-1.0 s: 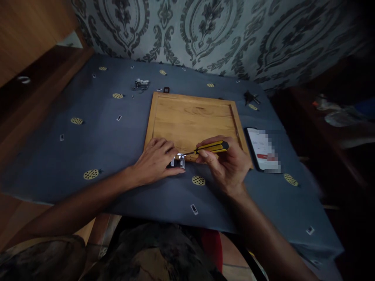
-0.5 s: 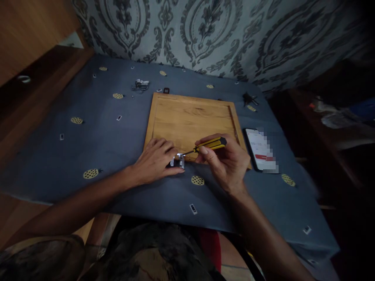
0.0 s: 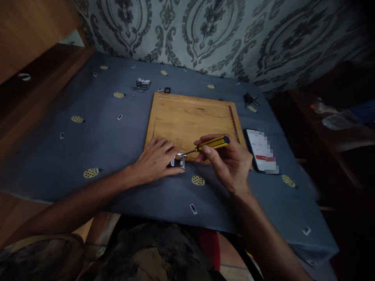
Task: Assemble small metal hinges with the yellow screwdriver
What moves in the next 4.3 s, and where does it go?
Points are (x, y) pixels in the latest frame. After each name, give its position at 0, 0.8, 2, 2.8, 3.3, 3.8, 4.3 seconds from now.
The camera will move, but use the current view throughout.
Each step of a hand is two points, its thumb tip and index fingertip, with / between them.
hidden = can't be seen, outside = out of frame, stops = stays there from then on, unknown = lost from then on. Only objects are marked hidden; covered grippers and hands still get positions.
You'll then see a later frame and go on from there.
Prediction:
right hand: (201, 146)/(200, 142) (195, 146)/(198, 147) (207, 144)/(205, 142) (206, 146)/(205, 146) (199, 148)/(203, 146) (201, 150)/(198, 142) (198, 150)/(197, 152)

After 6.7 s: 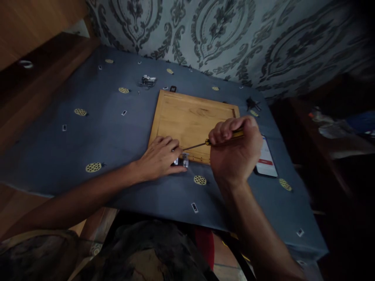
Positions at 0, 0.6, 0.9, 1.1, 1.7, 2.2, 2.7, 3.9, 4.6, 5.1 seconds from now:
yellow and black screwdriver: (209, 142) (207, 153) (204, 152) (200, 154) (190, 155) (192, 155) (192, 156) (206, 155) (201, 156) hidden
right hand: (243, 115)/(236, 137) (243, 122)/(232, 144) (236, 123)/(227, 146) (229, 124)/(218, 147) (213, 123)/(214, 160) (223, 121)/(212, 159) (229, 120)/(213, 160) (252, 120)/(231, 156) (232, 123)/(216, 159) (227, 126)/(214, 159)

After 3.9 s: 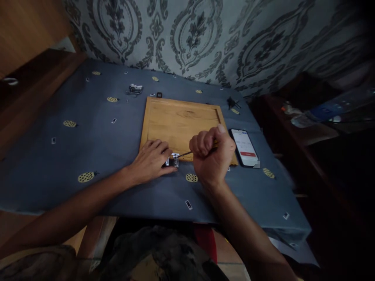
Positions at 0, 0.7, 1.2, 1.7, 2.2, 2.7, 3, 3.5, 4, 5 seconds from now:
yellow and black screwdriver: (189, 153) (184, 154) hidden hidden hidden hidden hidden hidden (190, 147) (178, 137)
right hand: (219, 119)/(211, 152) (204, 122)/(198, 155) (201, 125)/(197, 155) (197, 124)/(196, 154) (196, 123)/(195, 154) (193, 125)/(195, 153) (193, 125)/(195, 154) (198, 124)/(195, 155) (218, 112)/(207, 146) (191, 120)/(188, 124)

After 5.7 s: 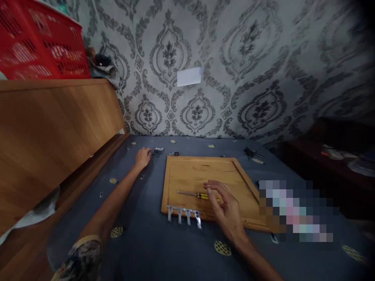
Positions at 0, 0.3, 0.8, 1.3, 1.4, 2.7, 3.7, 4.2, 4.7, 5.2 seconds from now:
small metal hinge: hidden hidden hidden hidden hidden (186, 199) (223, 226) (212, 224) (211, 220) (210, 220)
left hand: (154, 153)/(152, 149) (154, 155)/(153, 151) (153, 157)/(152, 152) (154, 160)/(153, 155) (154, 160)/(152, 155) (183, 195)/(179, 196) unknown
right hand: (209, 189)/(204, 189) (212, 188)/(207, 188) (213, 187)/(208, 187) (211, 187)/(206, 187) (211, 187)/(206, 187) (194, 202)/(190, 201) (228, 234)/(224, 239) (215, 233)/(215, 239) (211, 229)/(210, 238) (212, 227)/(211, 239)

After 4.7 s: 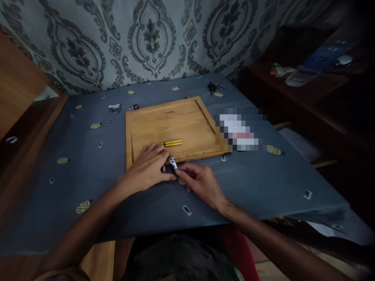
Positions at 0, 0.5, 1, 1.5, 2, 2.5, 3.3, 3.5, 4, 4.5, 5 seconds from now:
right hand: (174, 170)/(175, 177) (174, 169)/(175, 178) (180, 164)/(175, 163) (179, 166)/(172, 163) (178, 167)/(172, 164) (177, 168)/(170, 164) (179, 167)/(171, 163) (179, 168)/(170, 164) (179, 168)/(172, 166) stops

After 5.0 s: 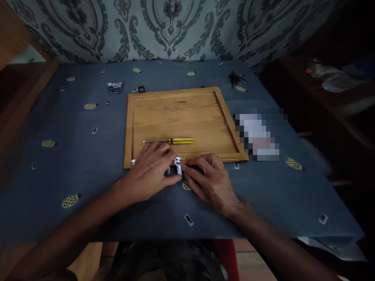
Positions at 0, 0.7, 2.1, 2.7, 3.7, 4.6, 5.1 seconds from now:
left hand: (178, 174)/(172, 166) (178, 175)/(172, 165) (176, 185)/(172, 162) (178, 173)/(170, 165) (171, 178)/(164, 166) (171, 181)/(161, 164) (171, 177)/(159, 164)

